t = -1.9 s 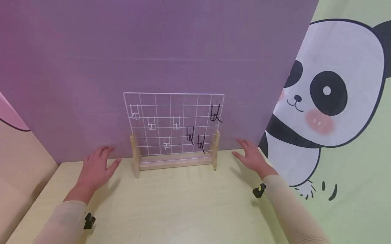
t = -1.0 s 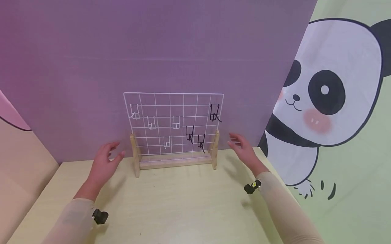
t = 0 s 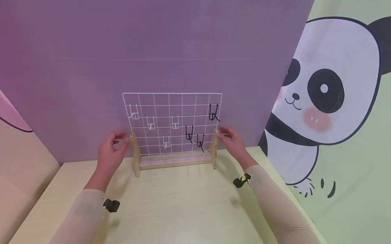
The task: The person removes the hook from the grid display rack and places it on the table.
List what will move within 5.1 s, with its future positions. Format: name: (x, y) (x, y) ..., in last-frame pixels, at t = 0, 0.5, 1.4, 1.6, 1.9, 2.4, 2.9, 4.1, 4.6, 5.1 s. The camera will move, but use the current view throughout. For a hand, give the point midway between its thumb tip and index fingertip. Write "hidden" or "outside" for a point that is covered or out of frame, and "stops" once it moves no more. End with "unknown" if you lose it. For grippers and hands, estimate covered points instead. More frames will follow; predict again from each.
white wire hook: (134, 114) (134, 114) (134, 114) (134, 114) (134, 114) (134, 113) (133, 109) (141, 140) (147, 154) (150, 162)
left hand: (125, 136) (124, 128) (126, 118) (128, 117) (130, 118) (127, 116) (127, 112) (133, 145) (140, 159) (143, 166)

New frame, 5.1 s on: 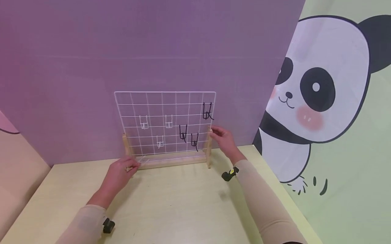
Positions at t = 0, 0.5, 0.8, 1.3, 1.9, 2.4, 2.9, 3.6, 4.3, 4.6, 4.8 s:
white wire hook: (144, 162) (144, 166) (145, 168) (145, 170) (145, 173) stops
left hand: (136, 166) (136, 171) (136, 173) (137, 173) (138, 176) (139, 178) (138, 178) (138, 179) (138, 177) (139, 174) (138, 167)

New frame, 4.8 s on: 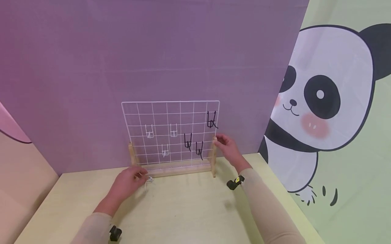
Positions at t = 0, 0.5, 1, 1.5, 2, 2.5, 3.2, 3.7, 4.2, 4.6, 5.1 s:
white wire hook: (150, 133) (150, 133) (150, 133) (150, 133) (150, 133) (149, 131) (149, 129) (147, 133) (146, 139) (148, 146) (150, 153)
left hand: (144, 175) (145, 158) (144, 145) (146, 137) (146, 137) (145, 137) (143, 133) (141, 137) (139, 142) (141, 150) (142, 157)

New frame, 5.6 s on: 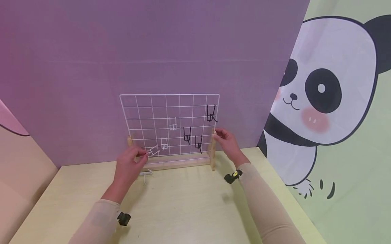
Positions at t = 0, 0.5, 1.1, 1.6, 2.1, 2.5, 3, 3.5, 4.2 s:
white wire hook: (153, 152) (157, 155) (162, 161) (163, 165) (164, 169) stops
left hand: (143, 154) (148, 159) (153, 164) (154, 167) (154, 170) (155, 172) (155, 173) (157, 174) (157, 176)

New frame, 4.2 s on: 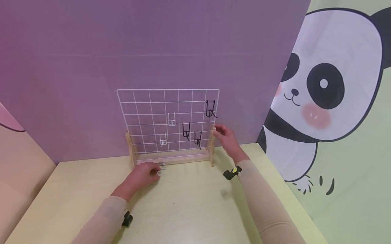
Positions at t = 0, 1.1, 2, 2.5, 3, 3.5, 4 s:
left hand: (156, 173) (156, 174) (157, 170) (154, 159) (154, 150) (158, 146) (160, 146)

